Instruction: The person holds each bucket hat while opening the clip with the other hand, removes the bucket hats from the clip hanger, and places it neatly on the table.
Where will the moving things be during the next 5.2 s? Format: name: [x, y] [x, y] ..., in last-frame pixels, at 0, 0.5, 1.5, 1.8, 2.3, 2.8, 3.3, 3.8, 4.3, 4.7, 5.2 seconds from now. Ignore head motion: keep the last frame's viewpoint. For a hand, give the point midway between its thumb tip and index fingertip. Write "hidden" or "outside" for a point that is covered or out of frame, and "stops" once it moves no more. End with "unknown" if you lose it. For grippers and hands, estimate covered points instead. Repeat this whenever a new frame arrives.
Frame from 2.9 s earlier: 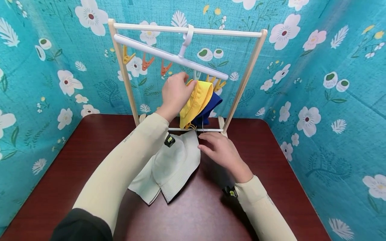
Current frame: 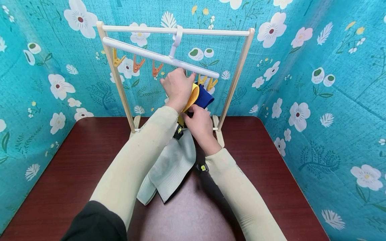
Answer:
yellow bucket hat: [191, 100] [192, 100] [193, 104] [194, 105] [194, 105] [194, 105] [195, 106] [196, 107] stops
right hand: [187, 112] [186, 115] [198, 114] [200, 114] [201, 115] [202, 116] [204, 116] [205, 117] [206, 117] [208, 117] [210, 118]

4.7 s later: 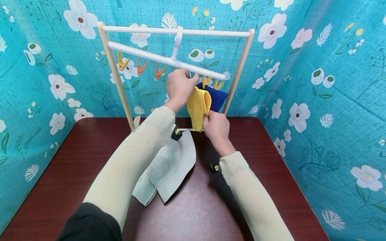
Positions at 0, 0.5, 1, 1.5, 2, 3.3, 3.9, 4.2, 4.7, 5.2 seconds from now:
yellow bucket hat: [198, 107] [199, 108] [201, 108] [202, 109] [204, 111] [206, 114] [206, 114] stops
left hand: [196, 79] [196, 78] [196, 78] [197, 78] [197, 78] [198, 78] [195, 78] [191, 79] [188, 83] [187, 91]
right hand: [208, 118] [211, 118] [213, 118] [215, 120] [219, 121] [222, 125] stops

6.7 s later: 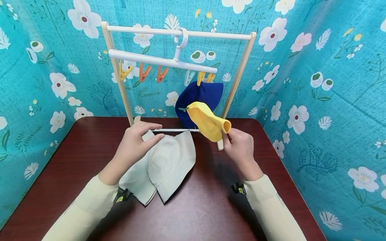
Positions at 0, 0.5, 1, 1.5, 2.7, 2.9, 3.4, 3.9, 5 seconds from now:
yellow bucket hat: [207, 121] [207, 124] [207, 126] [204, 130] [196, 142] [194, 144] [192, 149] [191, 154] [193, 159]
left hand: [166, 131] [164, 140] [164, 145] [166, 148] [161, 145] [161, 145] unknown
right hand: [227, 134] [229, 138] [228, 137] [224, 140] [215, 150] [213, 152] [209, 158] [209, 164] [212, 173]

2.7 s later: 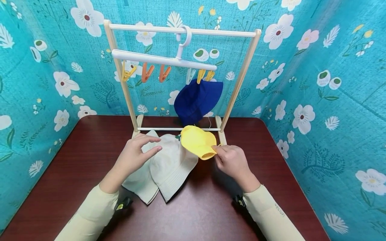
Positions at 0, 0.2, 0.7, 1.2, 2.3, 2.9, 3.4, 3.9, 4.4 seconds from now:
yellow bucket hat: [198, 142] [197, 144] [195, 149] [194, 154] [195, 159] [195, 161] [195, 163] stops
right hand: [218, 150] [216, 152] [212, 157] [212, 163] [215, 173] [216, 174] [214, 177] [214, 173] [220, 160]

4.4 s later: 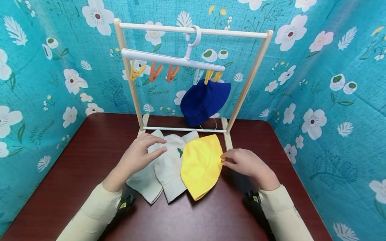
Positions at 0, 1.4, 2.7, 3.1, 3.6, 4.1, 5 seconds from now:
left hand: [169, 147] [201, 133] [212, 106] [215, 100] [216, 89] stops
right hand: [225, 162] [228, 157] [227, 146] [228, 140] [227, 134] [225, 124] [220, 106]

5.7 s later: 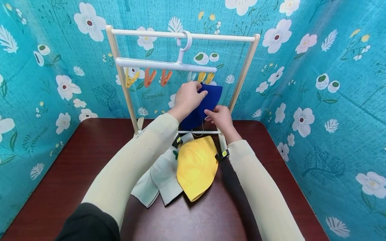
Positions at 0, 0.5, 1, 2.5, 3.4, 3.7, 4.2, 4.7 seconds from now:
navy blue bucket hat: [204, 107] [206, 106] [208, 109] [209, 113] [207, 113] [209, 113] stops
left hand: [207, 89] [207, 87] [213, 83] [217, 86] [213, 85] stops
right hand: [210, 112] [216, 116] [216, 121] [210, 123] [214, 125] [217, 125] stops

